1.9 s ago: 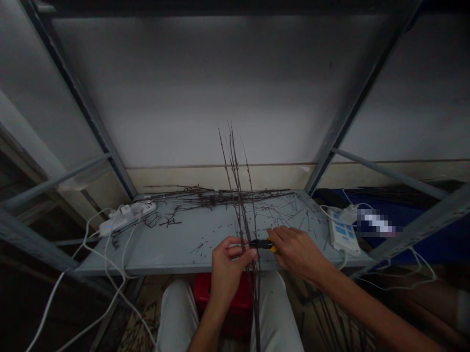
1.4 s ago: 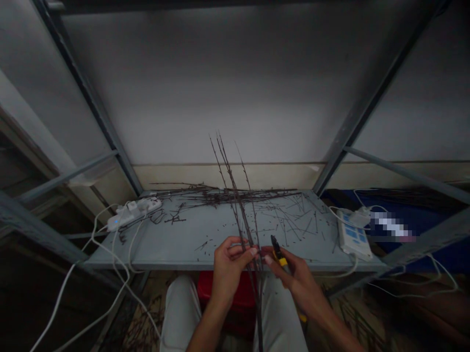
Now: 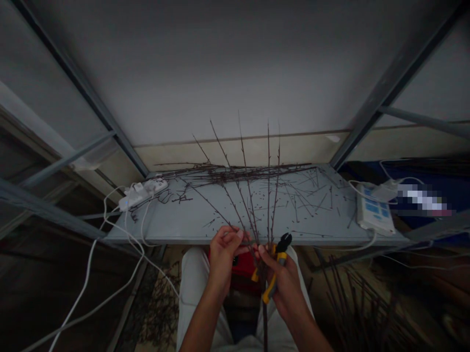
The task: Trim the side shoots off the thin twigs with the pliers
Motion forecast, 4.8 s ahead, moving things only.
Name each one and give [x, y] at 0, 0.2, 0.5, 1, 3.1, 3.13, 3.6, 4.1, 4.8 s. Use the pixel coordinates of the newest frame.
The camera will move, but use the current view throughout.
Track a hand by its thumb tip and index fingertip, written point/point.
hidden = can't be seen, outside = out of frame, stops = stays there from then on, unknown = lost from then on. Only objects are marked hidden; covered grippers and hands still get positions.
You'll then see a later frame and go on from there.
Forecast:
bunch of thin twigs: [258, 244] [258, 243] [258, 244] [256, 240] [262, 236] [262, 237] [266, 246] [263, 246] [259, 241]
yellow-handled pliers: [275, 262] [273, 263] [275, 265] [276, 266] hidden hidden [285, 279] [283, 279] [281, 274]
left hand: [242, 232]/[240, 233] [241, 230]/[239, 232] [240, 231]/[238, 233] [237, 232]/[214, 214] [253, 232]/[244, 219] [254, 232]/[244, 218] [259, 237]/[237, 216] [254, 236]/[232, 215] [254, 229]/[250, 224]

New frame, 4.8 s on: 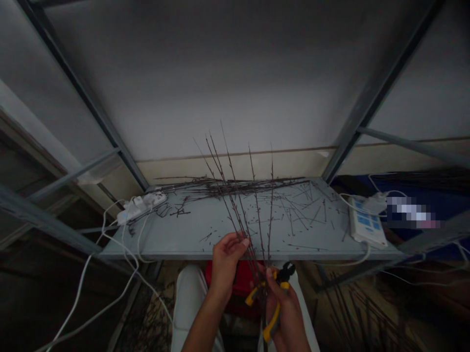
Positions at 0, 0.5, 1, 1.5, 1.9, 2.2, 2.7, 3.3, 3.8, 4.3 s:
bunch of thin twigs: [253, 254] [258, 254] [255, 248] [255, 237] [251, 235] [259, 233] [252, 234] [249, 229] [256, 227] [249, 236]
yellow-handled pliers: [275, 288] [276, 288] [275, 284] [277, 281] [320, 271] [289, 226] [282, 224] [294, 247] [287, 215] [287, 228]
left hand: [248, 241]/[245, 237] [252, 245]/[248, 237] [253, 239]/[251, 237] [252, 222]/[253, 228] [256, 229]/[256, 228] [265, 234]/[264, 232] [262, 233]/[261, 234] [256, 231]/[256, 229] [263, 235]/[262, 232] [248, 234]/[248, 231]
right hand: [266, 275]/[267, 267] [267, 272]/[268, 266] [263, 272]/[265, 268] [267, 270]/[265, 267] [298, 261]/[299, 264] [292, 230]/[288, 221] [287, 222]/[275, 210] [277, 240]/[275, 238] [266, 210]/[267, 206] [267, 222]/[266, 215]

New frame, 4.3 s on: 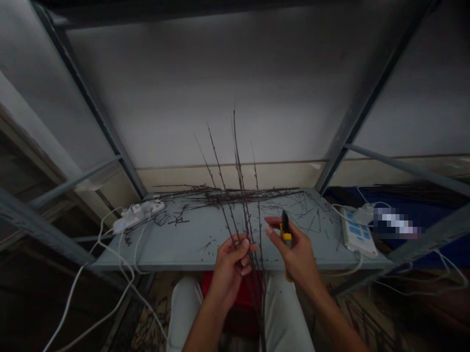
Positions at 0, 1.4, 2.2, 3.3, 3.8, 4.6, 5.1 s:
bunch of thin twigs: [250, 244] [249, 258] [247, 259] hidden hidden [257, 270] [259, 268]
yellow-handled pliers: [286, 237] [273, 280] [272, 283] hidden hidden [281, 292] [284, 295]
left hand: [250, 242]/[248, 240] [249, 259]/[237, 251] [246, 254]/[239, 252] unknown
right hand: [267, 231]/[266, 224] [257, 271]/[260, 267] [258, 275]/[258, 270] unknown

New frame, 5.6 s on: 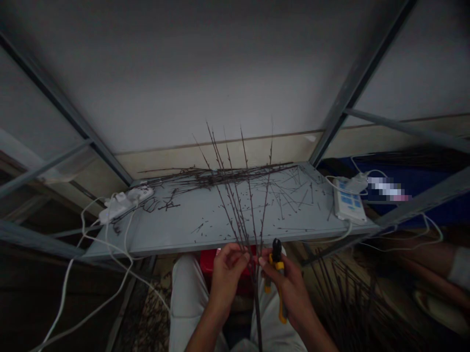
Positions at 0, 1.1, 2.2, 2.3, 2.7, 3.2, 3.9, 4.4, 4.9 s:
bunch of thin twigs: [250, 249] [251, 233] [256, 221] [257, 219] [260, 215] [265, 212] [270, 208] [271, 200] [254, 202]
yellow-handled pliers: [277, 266] [267, 231] [271, 210] [273, 211] [279, 210] [289, 195] [295, 180] [316, 183] [336, 238]
left hand: [251, 254]/[246, 254] [259, 258]/[247, 261] [254, 225]/[250, 216] [257, 219]/[254, 214] [264, 215]/[259, 215] [265, 214]/[261, 218] [275, 217]/[267, 221] [279, 189]/[275, 191] [268, 195]/[266, 196]
right hand: [262, 259]/[262, 255] [250, 228]/[253, 224] [252, 207]/[255, 203] [254, 207]/[256, 204] [262, 207]/[262, 205] [272, 187]/[270, 184] [274, 172]/[274, 171] [298, 172]/[294, 179] [316, 249]/[312, 226]

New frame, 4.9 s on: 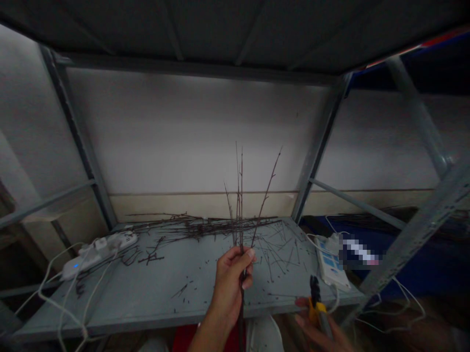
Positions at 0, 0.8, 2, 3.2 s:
bunch of thin twigs: [242, 259] [238, 258] [242, 305] [242, 301]
yellow-handled pliers: [317, 305] [276, 248] [260, 286] [262, 307]
left hand: [253, 252]/[252, 253] [254, 256]/[252, 256] [246, 323]/[238, 299] [230, 309]/[227, 293]
right hand: [301, 318]/[296, 290] [291, 254]/[272, 228] [243, 292]/[247, 281] [240, 315]/[249, 301]

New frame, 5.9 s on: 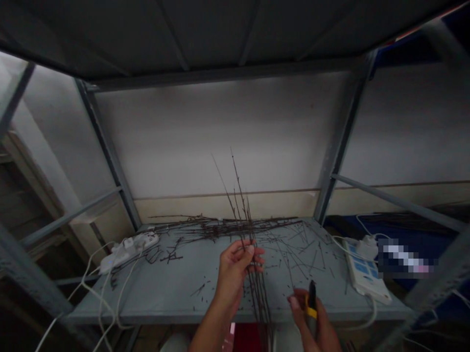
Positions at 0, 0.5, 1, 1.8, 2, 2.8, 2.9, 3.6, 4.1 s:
bunch of thin twigs: [251, 259] [263, 267] [263, 271] [259, 259] [260, 257] [260, 251] [257, 251] [250, 249] [253, 248]
yellow-handled pliers: hidden [290, 250] [283, 252] [287, 220] [287, 220] [289, 223] [288, 220] [286, 228] [289, 213]
left hand: [254, 247]/[255, 244] [267, 254]/[262, 253] [264, 255]/[259, 252] [265, 260]/[264, 259] [268, 262]/[268, 263] [268, 237]/[267, 231] [265, 235]/[264, 227] [262, 236]/[263, 230] [262, 238]/[265, 235]

